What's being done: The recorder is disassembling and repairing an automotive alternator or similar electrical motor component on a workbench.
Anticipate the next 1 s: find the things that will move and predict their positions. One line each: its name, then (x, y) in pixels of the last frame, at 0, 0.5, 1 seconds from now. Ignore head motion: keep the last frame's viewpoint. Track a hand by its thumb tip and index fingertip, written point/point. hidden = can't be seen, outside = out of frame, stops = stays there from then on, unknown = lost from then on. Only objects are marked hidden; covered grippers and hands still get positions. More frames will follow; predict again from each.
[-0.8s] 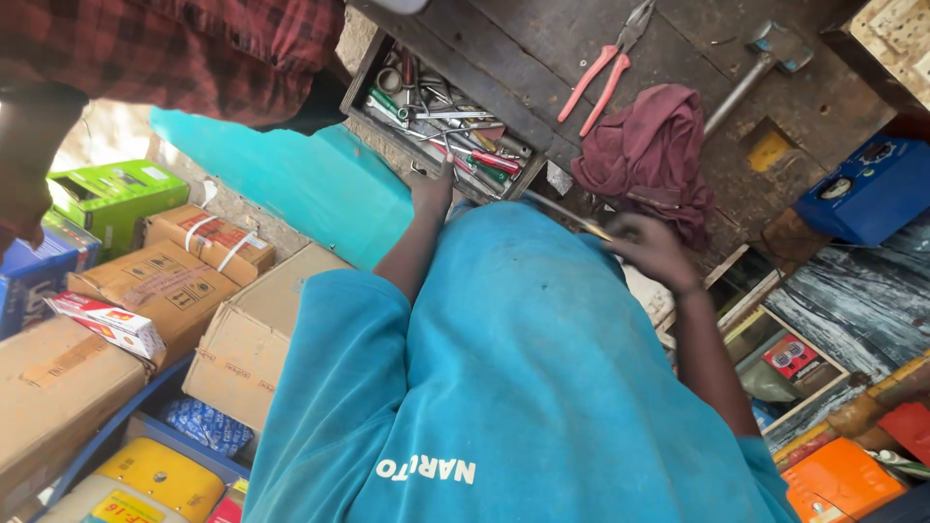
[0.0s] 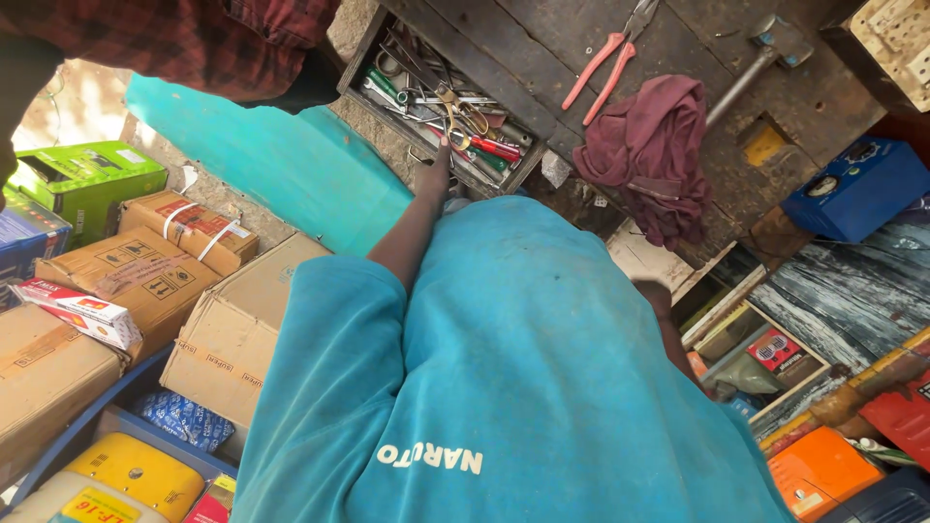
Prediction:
wooden tool drawer: (440, 109) (435, 109) (412, 109)
left hand: (448, 141)/(438, 157) (472, 156)/(464, 173) (421, 124)/(440, 142)
right hand: (618, 266)/(620, 269) (606, 284)/(609, 284) (628, 258)/(629, 259)

